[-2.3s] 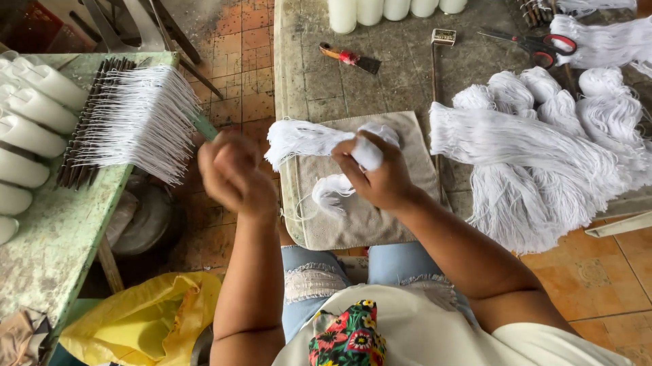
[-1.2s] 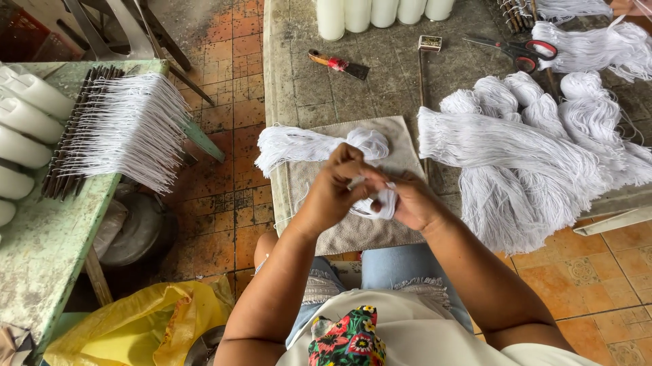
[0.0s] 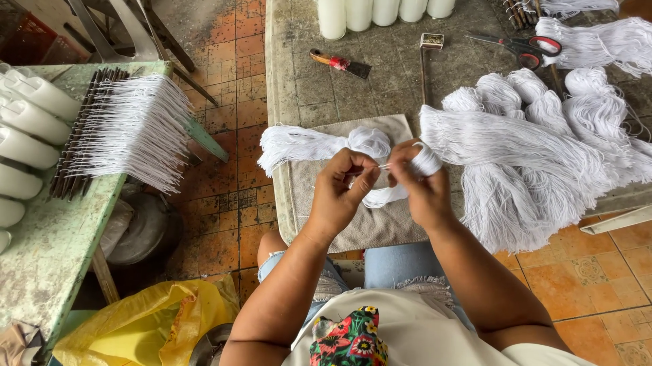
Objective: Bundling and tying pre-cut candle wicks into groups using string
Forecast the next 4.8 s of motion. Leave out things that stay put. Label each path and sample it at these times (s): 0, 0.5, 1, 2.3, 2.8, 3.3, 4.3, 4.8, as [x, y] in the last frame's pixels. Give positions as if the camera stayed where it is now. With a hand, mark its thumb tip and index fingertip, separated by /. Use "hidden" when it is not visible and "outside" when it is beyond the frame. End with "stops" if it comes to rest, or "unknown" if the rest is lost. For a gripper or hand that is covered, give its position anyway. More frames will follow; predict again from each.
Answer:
loose bunch of white wicks: [424, 161] [402, 193] [587, 104] [429, 172] [533, 172] [532, 171] [468, 175] [408, 184]
single white wick strand: hidden hidden hidden hidden [401, 185] [397, 184] [388, 195] [374, 189]
left hand: [381, 171]/[378, 168] [390, 174]/[390, 171] [362, 147]/[363, 141] [416, 184]/[426, 158] [303, 176]/[304, 175] [321, 179]/[319, 181] [325, 176]/[328, 175] [382, 190]/[381, 181]
right hand: [398, 163]/[397, 170] [387, 221]/[386, 218] [499, 102]/[515, 90] [411, 183]/[406, 179] [504, 174]/[505, 176] [503, 171]/[502, 177] [435, 177]/[445, 174] [378, 185]/[377, 185]

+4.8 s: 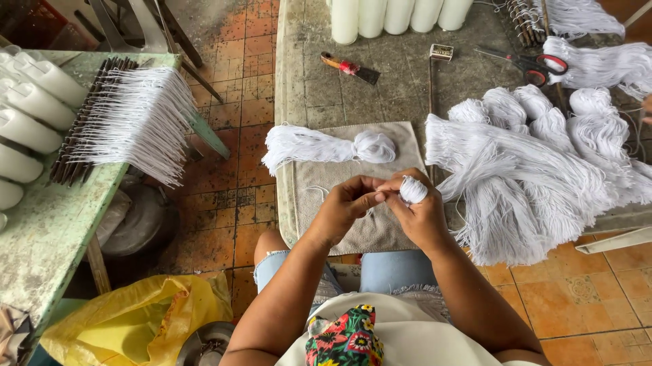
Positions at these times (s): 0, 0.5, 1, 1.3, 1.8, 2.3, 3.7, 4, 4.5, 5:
loose bunch of white wicks: [413, 190] [390, 226] [417, 191] [424, 187] [408, 205] [567, 167] [403, 140] [400, 142] [417, 150] [572, 103]
single white wick strand: [379, 193] [392, 209] [386, 191] [387, 186] [394, 193] [435, 174] hidden hidden hidden hidden
single white wick strand: hidden hidden hidden hidden hidden hidden hidden hidden [390, 138] [417, 156]
left hand: [387, 195]/[385, 187] [390, 212]/[393, 206] [378, 189]/[378, 186] [383, 191]/[380, 190] [395, 192]/[392, 188] [366, 179]/[364, 180] [368, 139]/[367, 138] [367, 138]/[366, 138] [365, 136]/[362, 127] [377, 133]/[375, 122]
right hand: [384, 189]/[383, 189] [382, 196]/[376, 204] [390, 189]/[389, 191] [389, 188]/[394, 186] [414, 189]/[396, 187] [644, 140]/[642, 153] [385, 143]/[384, 138] [380, 146]/[381, 141] [412, 124]/[409, 129] [536, 117]/[525, 118]

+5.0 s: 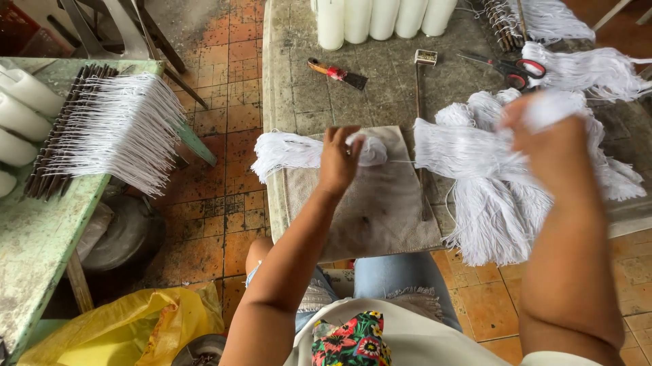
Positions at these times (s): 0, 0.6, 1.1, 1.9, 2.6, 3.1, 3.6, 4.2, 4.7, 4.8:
loose bunch of white wicks: [550, 109] [500, 174] [509, 184] [504, 186] [546, 169] [412, 184] [410, 186] [412, 177] [419, 176] [406, 187]
single white wick strand: [405, 162] [393, 179] [382, 200] [373, 199] [365, 180] [373, 186] [388, 182] [381, 178] [383, 180] [391, 178]
left hand: [365, 139]/[363, 129] [346, 187]/[344, 191] [311, 184]/[309, 186] [302, 200]/[299, 199] [295, 196]/[292, 191] [390, 187]/[385, 159] [386, 186]/[383, 182] [373, 180]/[374, 176] [377, 182]/[374, 181] [379, 183]/[377, 180]
right hand: [517, 122]/[508, 123] [476, 175]/[477, 177] [487, 186]/[487, 189] [477, 183]/[474, 171] [521, 154]/[538, 131] [376, 181]/[382, 153] [386, 182]/[385, 171] [386, 176]/[385, 178] [396, 174]/[393, 179] [407, 169]/[402, 177]

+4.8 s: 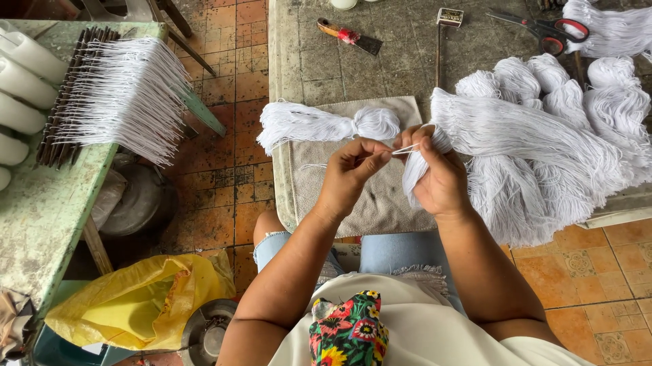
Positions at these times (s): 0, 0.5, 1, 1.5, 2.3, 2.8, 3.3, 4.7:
loose bunch of white wicks: [420, 161] [474, 163] [483, 102] [400, 127] [407, 123] [408, 122] [565, 111] [553, 173]
single white wick strand: [403, 150] [426, 138] hidden hidden hidden hidden hidden hidden
single white wick strand: hidden hidden hidden hidden hidden [377, 120] [429, 118] [414, 170]
left hand: [390, 155]/[388, 152] [391, 143]/[393, 143] [379, 124]/[373, 124] [375, 120]/[373, 122] [377, 124]/[374, 127] [371, 116]/[371, 120] [365, 107]/[369, 105] [360, 184]/[358, 179]
right hand: [421, 141]/[415, 149] [509, 132]/[492, 96] [455, 93]/[461, 80] [373, 131]/[374, 121] [378, 122]/[380, 120] [380, 121]/[383, 120] [545, 101]/[556, 97] [523, 164]/[522, 170]

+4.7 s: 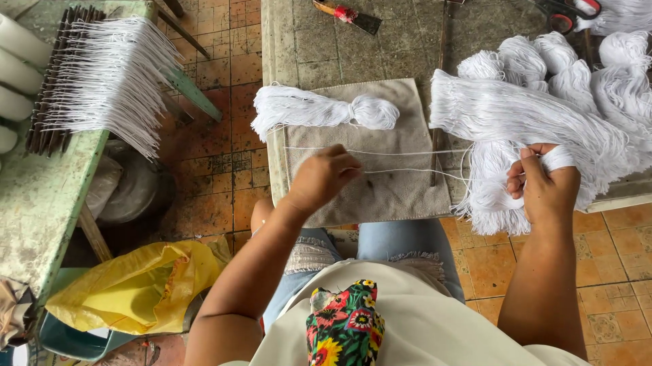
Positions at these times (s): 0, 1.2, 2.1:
loose bunch of white wicks: [556, 159] [493, 180] [482, 158]
single white wick strand: [413, 156] [385, 163] [393, 178]
left hand: [356, 171]/[355, 166] [303, 147]/[301, 146] [331, 140]/[331, 136]
right hand: [525, 150]/[524, 155] [480, 167]/[479, 169] [447, 157]/[450, 156]

